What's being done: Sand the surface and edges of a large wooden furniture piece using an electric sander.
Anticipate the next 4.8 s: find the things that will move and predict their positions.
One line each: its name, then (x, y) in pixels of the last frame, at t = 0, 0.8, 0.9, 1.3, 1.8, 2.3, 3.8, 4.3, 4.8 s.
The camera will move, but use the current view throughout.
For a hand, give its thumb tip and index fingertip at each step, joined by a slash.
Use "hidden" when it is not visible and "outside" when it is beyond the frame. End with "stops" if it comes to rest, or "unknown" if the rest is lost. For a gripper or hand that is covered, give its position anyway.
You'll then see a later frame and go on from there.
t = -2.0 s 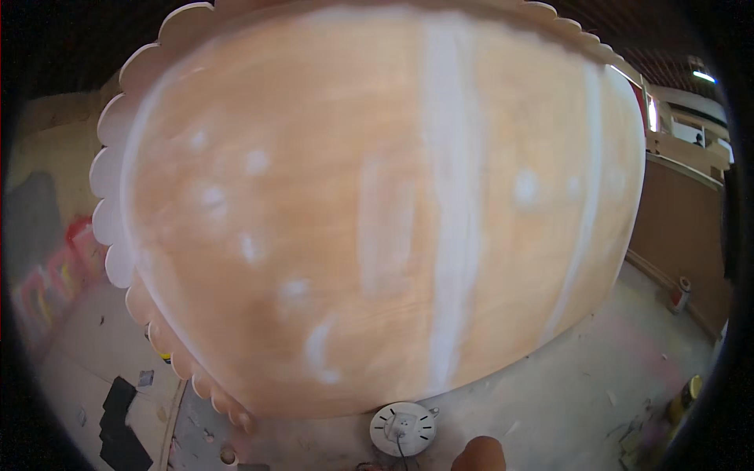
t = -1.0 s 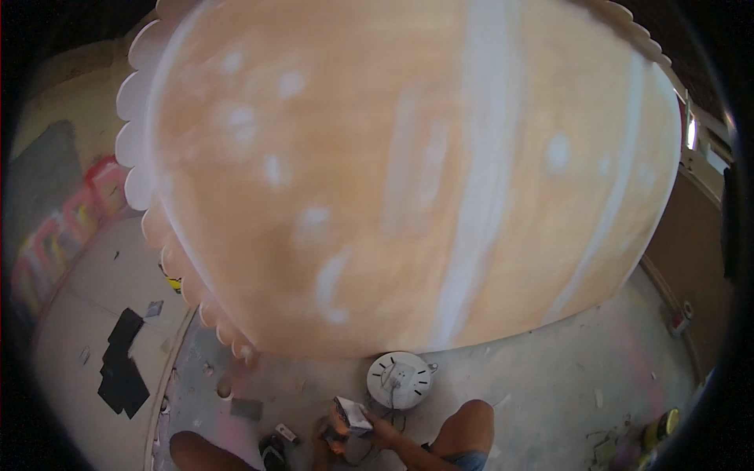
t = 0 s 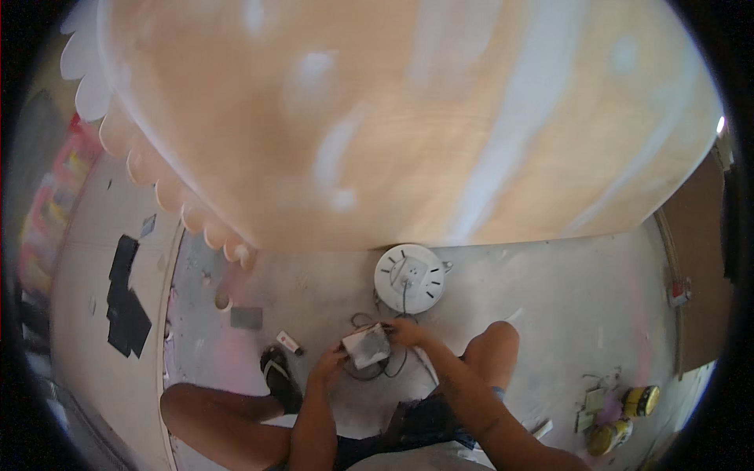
orange and gray electric palm sander: (366, 351) (373, 349) (375, 348) (375, 351) (367, 357) (369, 339) (372, 326) (365, 332) (356, 342)
worn dusty sandpaper sheet: (366, 345) (369, 343) (372, 342) (372, 345) (366, 339) (358, 317) (364, 302) (360, 311) (400, 259)
left hand: (349, 350)/(352, 335) (356, 341)/(369, 324) (359, 340)/(371, 325) (352, 338)/(366, 325) (355, 356)/(351, 339) (360, 341)/(345, 328) (362, 324)/(355, 319) (357, 336)/(356, 328) (341, 359)/(340, 348)
right hand: (386, 339)/(373, 323) (393, 338)/(375, 325) (398, 336)/(378, 325) (394, 329)/(375, 325) (398, 349)/(392, 330) (383, 333)/(383, 315) (379, 323)/(388, 317) (384, 326)/(382, 317) (425, 265)/(425, 263)

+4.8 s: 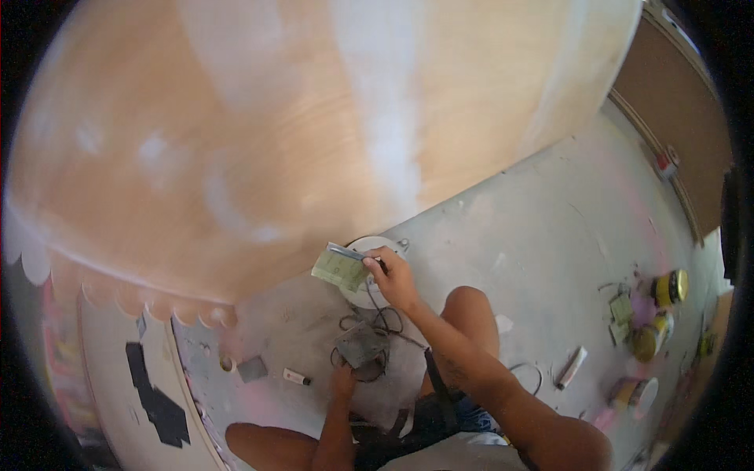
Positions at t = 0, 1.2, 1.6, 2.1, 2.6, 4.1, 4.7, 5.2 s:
orange and gray electric palm sander: (360, 347) (344, 338) (366, 346) (387, 346) (376, 346) (356, 343) (362, 337) (358, 336)
worn dusty sandpaper sheet: (341, 267) (557, 368) stops
fresh black sandpaper sheet with green backing: hidden (524, 461) outside (447, 309) (366, 321) (358, 307) (346, 306) (344, 307)
left hand: (354, 369)/(350, 359) (342, 321)/(337, 316) (359, 327)/(362, 322) (376, 337)/(376, 326) (362, 331)/(353, 315) (341, 324)/(340, 320) (344, 327)/(345, 321) (335, 329)/(338, 322)
right hand: (372, 260)/(373, 257) (538, 440)/(553, 425) outside (466, 298)/(467, 283) (380, 322)/(371, 306) (362, 327)/(374, 331) (366, 316)/(368, 318) (365, 318)/(366, 318)

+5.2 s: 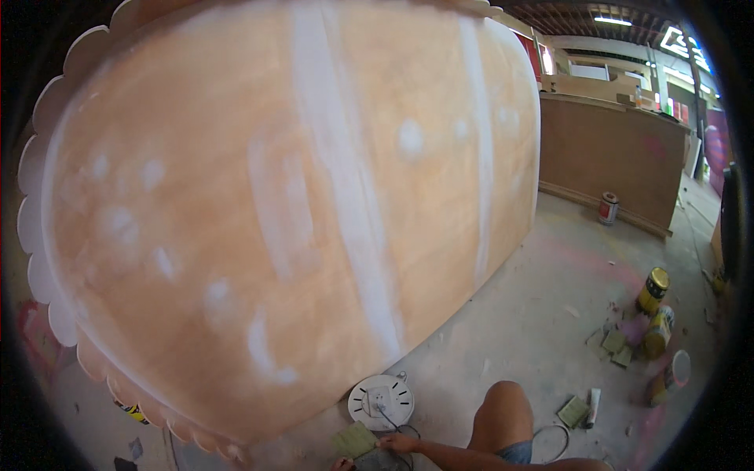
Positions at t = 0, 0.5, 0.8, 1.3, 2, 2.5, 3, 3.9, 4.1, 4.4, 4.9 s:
orange and gray electric palm sander: (375, 462) (379, 457) (377, 459) (369, 467) (386, 464) (376, 469) (391, 457) (386, 452) (386, 446) hidden hidden
fresh black sandpaper sheet with green backing: (355, 440) (362, 437) (361, 442) (349, 442) (366, 440) (353, 444) (373, 434) (374, 435) (374, 431) (371, 430) hidden
left hand: (351, 459)/(352, 455) (354, 454)/(355, 451) (353, 456)/(354, 454) (336, 464)/(337, 462) (359, 464)/(356, 462) (342, 467)/(339, 461) (367, 457)/(365, 453) (365, 459)/(351, 457) (365, 453)/(350, 448) (366, 454)/(350, 445) (375, 466)/(361, 450)
right hand: (377, 445)/(378, 446) (383, 442)/(385, 442) (381, 444)/(381, 446) (370, 447)/(368, 444) (387, 443)/(386, 445) (373, 448)/(370, 444) (394, 437)/(391, 440) (393, 447)/(390, 440) (394, 442)/(390, 435) (391, 443)/(387, 435) (390, 457)/(382, 456)

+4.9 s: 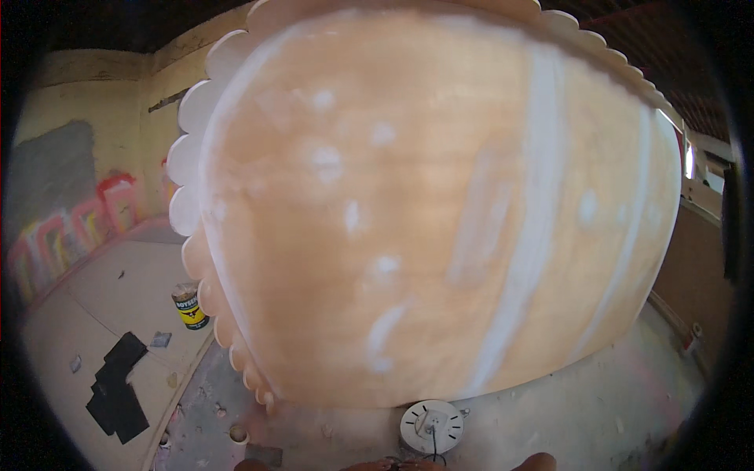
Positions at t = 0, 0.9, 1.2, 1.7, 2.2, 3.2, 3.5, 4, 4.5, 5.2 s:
left hand: outside/(390, 457) outside outside outside outside outside outside/(394, 470) outside/(394, 468) outside/(394, 468) outside

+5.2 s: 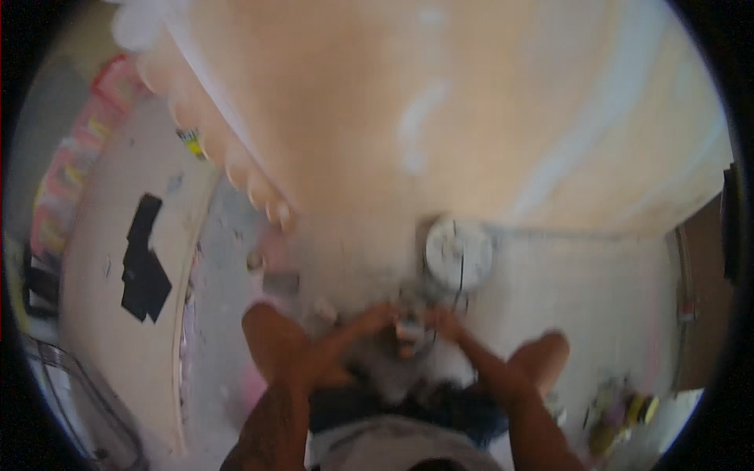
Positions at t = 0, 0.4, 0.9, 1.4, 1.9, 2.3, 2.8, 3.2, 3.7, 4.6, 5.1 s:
orange and gray electric palm sander: (408, 332) (399, 344) (397, 346) (399, 348) (399, 345) (397, 347) (396, 347) (393, 345) (398, 345) stops
left hand: (397, 319)/(406, 313) (388, 332)/(394, 324) (389, 329)/(388, 321) (396, 331)/(390, 324) (389, 330)/(392, 323) (392, 330)/(393, 322) (388, 329)/(391, 322) (383, 331)/(387, 324) (387, 330)/(392, 324) (388, 331)/(401, 322) (390, 334)/(394, 325)
right hand: (425, 322)/(421, 318) (409, 333)/(406, 326) (402, 331)/(404, 322) (404, 333)/(403, 326) (409, 332)/(407, 329) (402, 333)/(402, 322) (399, 333)/(399, 321) (398, 335)/(393, 320) (399, 329)/(402, 323) (412, 332)/(409, 329) (412, 336)/(409, 330)

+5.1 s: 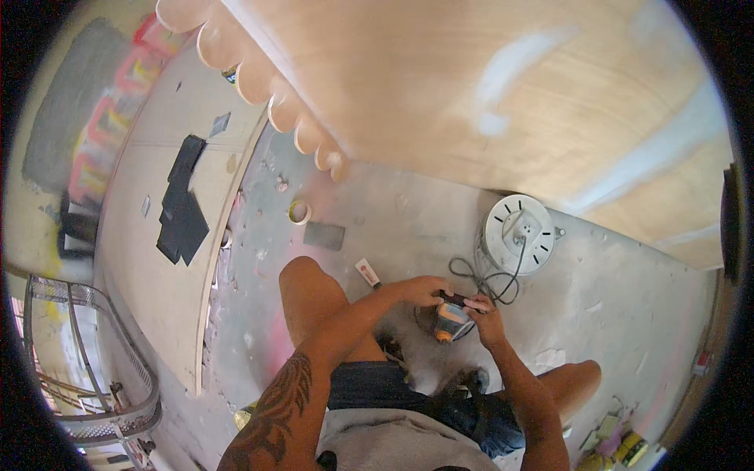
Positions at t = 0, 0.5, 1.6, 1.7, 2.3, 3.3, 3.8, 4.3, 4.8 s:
orange and gray electric palm sander: (451, 319) (450, 317) (450, 317) (451, 319) (445, 319) (452, 321) (460, 317) (430, 293) (328, 209)
fresh black sandpaper sheet with green backing: (456, 299) (464, 300) (463, 302) (463, 304) (456, 303) (465, 309) (443, 293) (398, 260) (290, 177)
left hand: (445, 303)/(451, 294) (453, 304)/(464, 295) (455, 308)/(466, 299) (456, 309)/(468, 301) (451, 309)/(464, 302) (461, 312)/(476, 305) (469, 297)/(483, 289) (448, 293)/(466, 280) (283, 249)/(272, 204)
right hand: (467, 311)/(465, 304) (472, 308)/(472, 299) (466, 313)/(470, 310) (463, 318)/(467, 318) (456, 318)/(459, 321) (467, 325)/(476, 308) (473, 307)/(471, 302) (449, 295)/(448, 281) (406, 153)/(373, 140)

